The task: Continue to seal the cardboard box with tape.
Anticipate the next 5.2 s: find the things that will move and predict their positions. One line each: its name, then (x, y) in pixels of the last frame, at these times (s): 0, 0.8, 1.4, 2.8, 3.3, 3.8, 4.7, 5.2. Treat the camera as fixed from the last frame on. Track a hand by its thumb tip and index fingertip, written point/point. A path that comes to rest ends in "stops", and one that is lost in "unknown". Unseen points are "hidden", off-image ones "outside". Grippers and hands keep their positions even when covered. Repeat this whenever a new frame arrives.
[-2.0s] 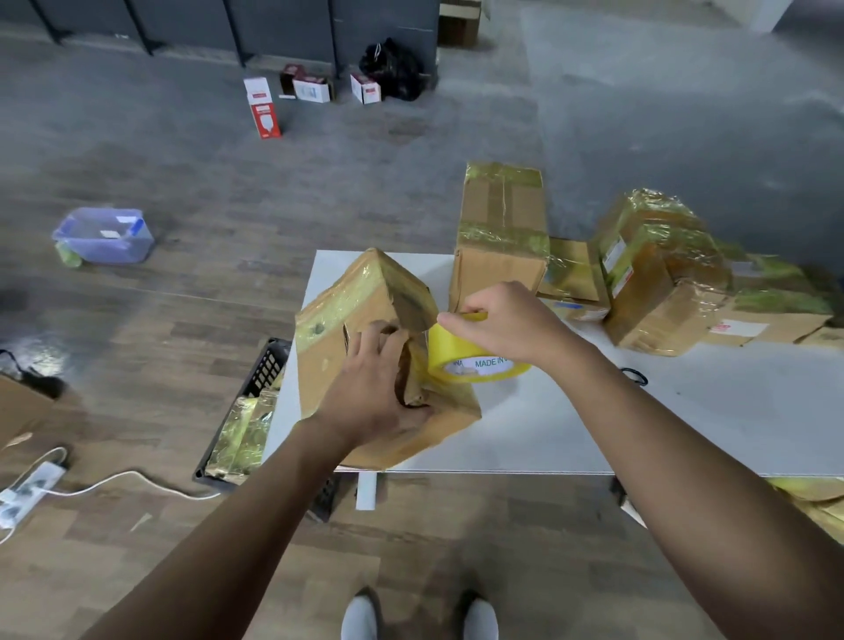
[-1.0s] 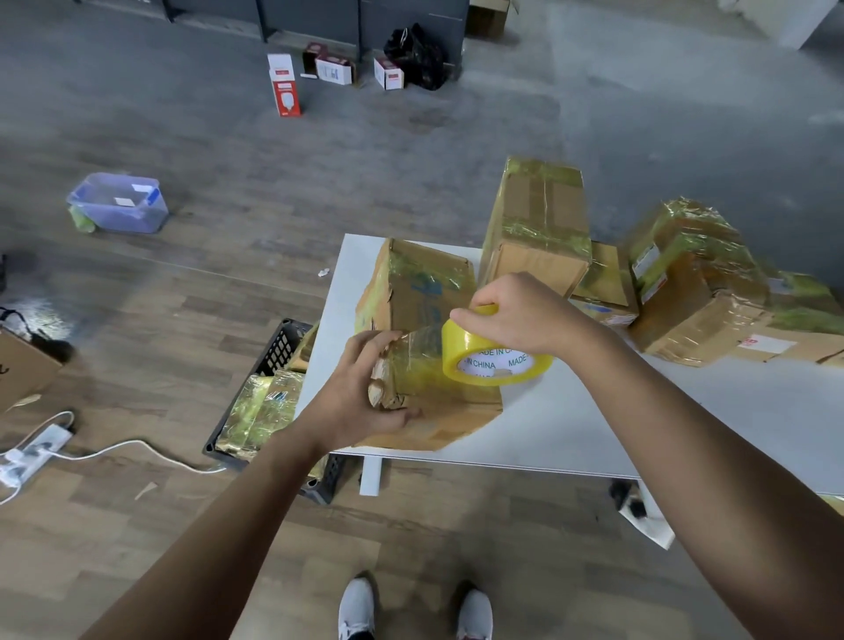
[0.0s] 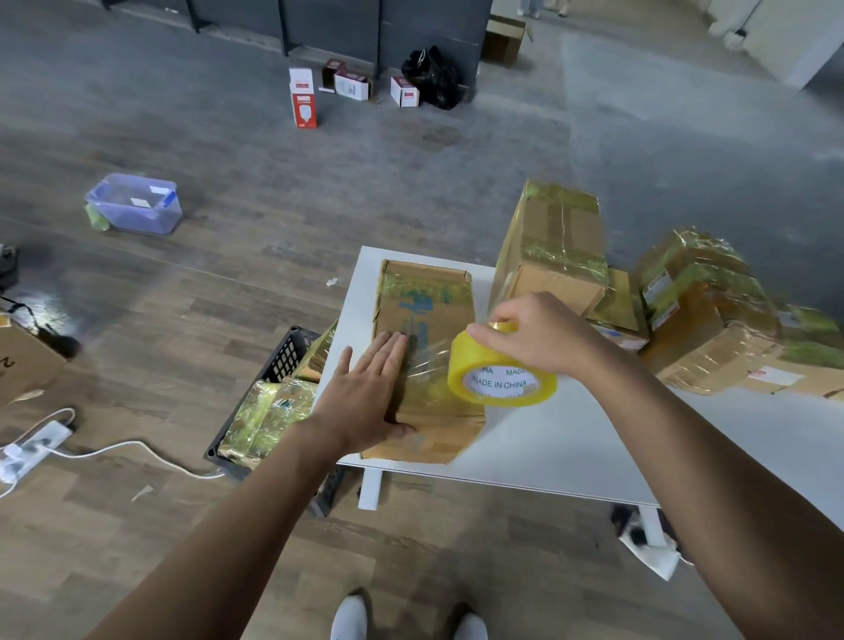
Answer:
yellow tape roll: (501, 369) (542, 382) (528, 403) (534, 375) (528, 376) (503, 385) (427, 379) (454, 389)
left hand: (417, 426)/(398, 327) (450, 424)/(435, 328) (436, 441)/(426, 351) (482, 440)/(464, 357) (460, 434)/(448, 354) (434, 430)/(416, 351) (398, 439)/(374, 342) (402, 418)/(386, 345)
right hand: (468, 324)/(510, 345) (501, 347)/(553, 354) (478, 379)/(534, 380) (502, 334)/(551, 353) (493, 339)/(542, 352) (465, 341)/(514, 353) (397, 344)/(423, 364) (410, 364)/(456, 372)

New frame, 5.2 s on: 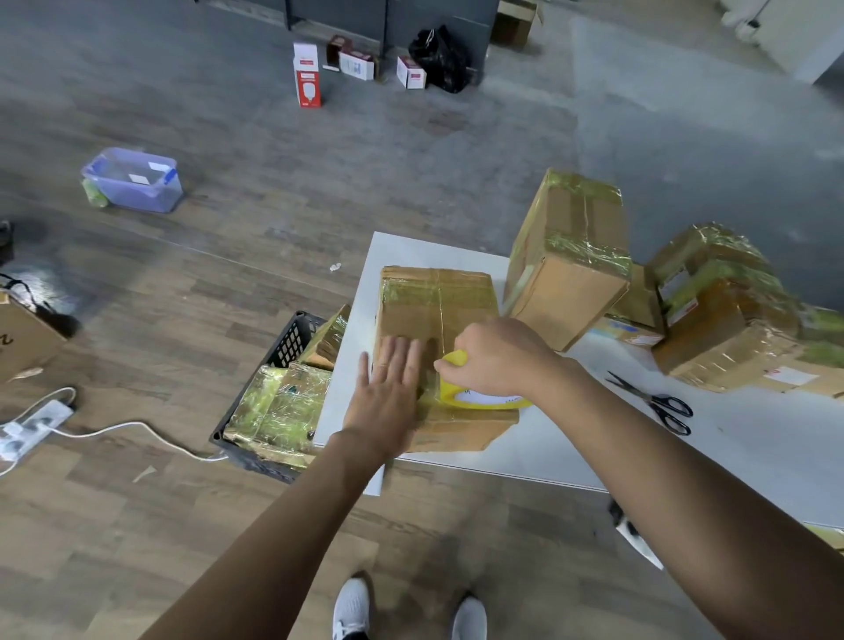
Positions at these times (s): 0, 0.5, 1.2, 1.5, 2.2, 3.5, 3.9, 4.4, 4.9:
yellow tape roll: (483, 383) (517, 381) (553, 380) (553, 384) (564, 401) (559, 414) (546, 418) (574, 418) (568, 414)
left hand: (422, 410)/(409, 334) (414, 408)/(414, 348) (421, 417)/(425, 354) (470, 425)/(465, 349) (481, 435)/(468, 356) (517, 419)/(502, 397) (526, 411)/(517, 379) (556, 423)/(549, 387) (658, 407)/(648, 383)
right hand: (438, 356)/(485, 365) (469, 349)/(523, 361) (510, 355)/(551, 366) (509, 352)/(548, 370) (510, 390)/(550, 388) (536, 365)/(547, 391) (520, 383)/(514, 361) (548, 374)/(548, 400) (652, 387)/(648, 397)

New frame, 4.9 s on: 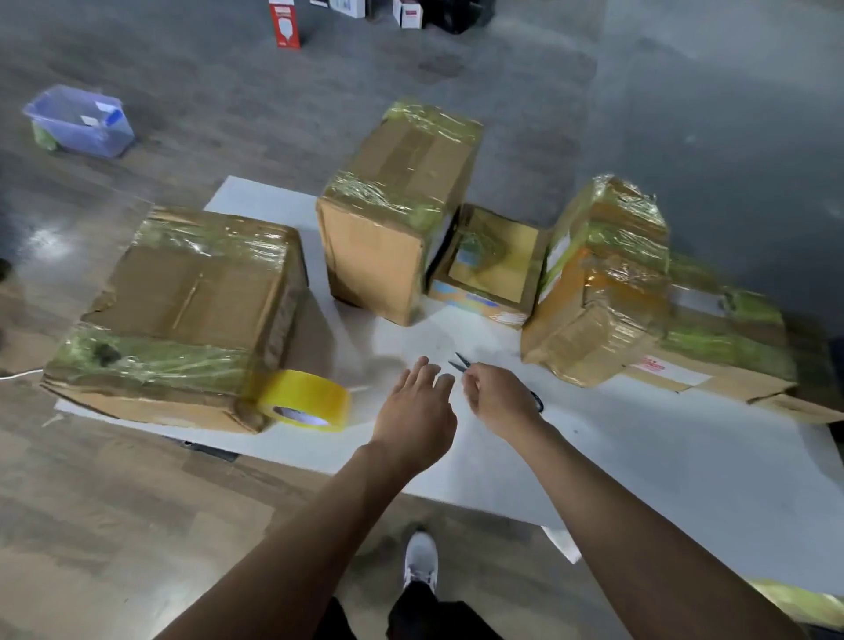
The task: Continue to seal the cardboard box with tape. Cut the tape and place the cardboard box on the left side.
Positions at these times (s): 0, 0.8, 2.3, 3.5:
yellow tape roll: (305, 400) (305, 400) (241, 425) (243, 420)
black-handled scissors: (498, 384) (438, 398) (266, 344) (239, 336)
left hand: (443, 399)/(449, 369) (389, 385)/(393, 377) (208, 406)/(205, 409) (204, 407)/(206, 405)
right hand: (470, 373)/(470, 386) (456, 406)/(455, 405) (284, 359)/(273, 353) (267, 348)/(251, 344)

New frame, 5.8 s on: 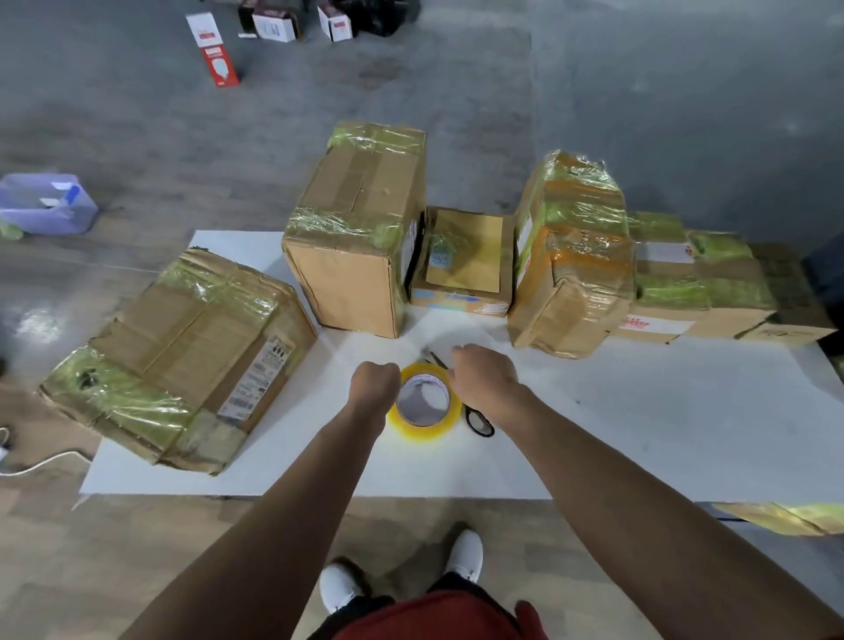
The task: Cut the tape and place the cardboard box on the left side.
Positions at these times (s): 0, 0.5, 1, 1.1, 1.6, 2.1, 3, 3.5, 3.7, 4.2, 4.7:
taped cardboard box with shipping label: (182, 359) (182, 359) (167, 358) (171, 358) (207, 369) (206, 371) (120, 352) (138, 355) (153, 353) (153, 357) (155, 359)
right hand: (457, 362)/(459, 359) (352, 332)/(365, 331) (235, 342)/(248, 374) (215, 350)/(238, 384) (223, 345)/(294, 332) (261, 358)/(286, 357) (157, 321)/(162, 329) (221, 327)/(238, 333) (253, 336)/(274, 347) (170, 331)/(242, 332) (185, 334)/(208, 337)

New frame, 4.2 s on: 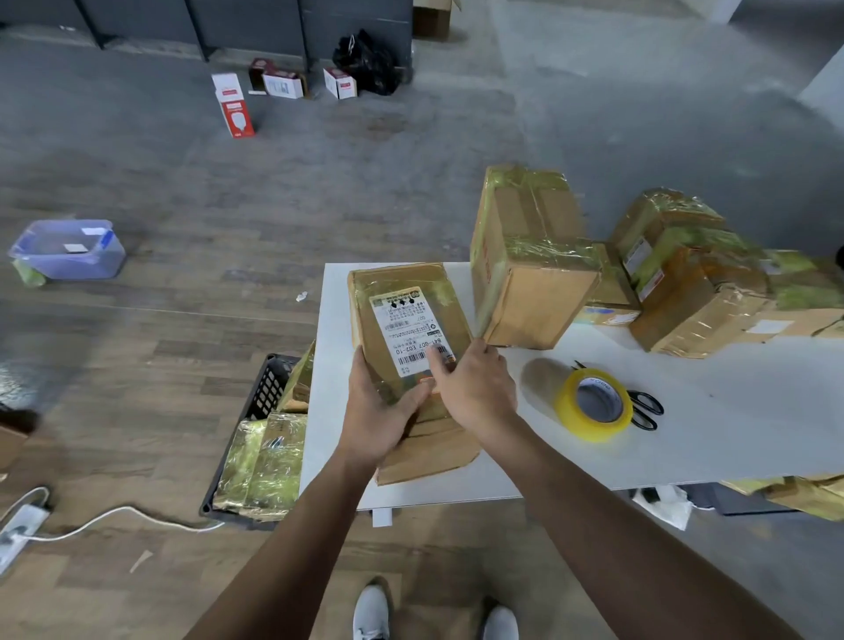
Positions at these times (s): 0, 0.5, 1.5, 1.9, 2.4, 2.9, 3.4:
taped cardboard box with shipping label: (411, 367) (411, 369) (384, 362) (389, 365) (391, 366) (394, 357) (394, 294)
left hand: (427, 388)/(393, 346) (383, 383)/(372, 348) (389, 373)/(369, 373) (352, 370)/(342, 343) (337, 388)/(335, 357) (365, 327)/(357, 296) (379, 296)/(351, 273)
right hand: (435, 341)/(474, 342) (457, 341)/(448, 348) (452, 352)/(455, 351) (455, 356)/(461, 372) (429, 354)/(460, 335) (431, 351)/(465, 338) (425, 291)/(455, 273)

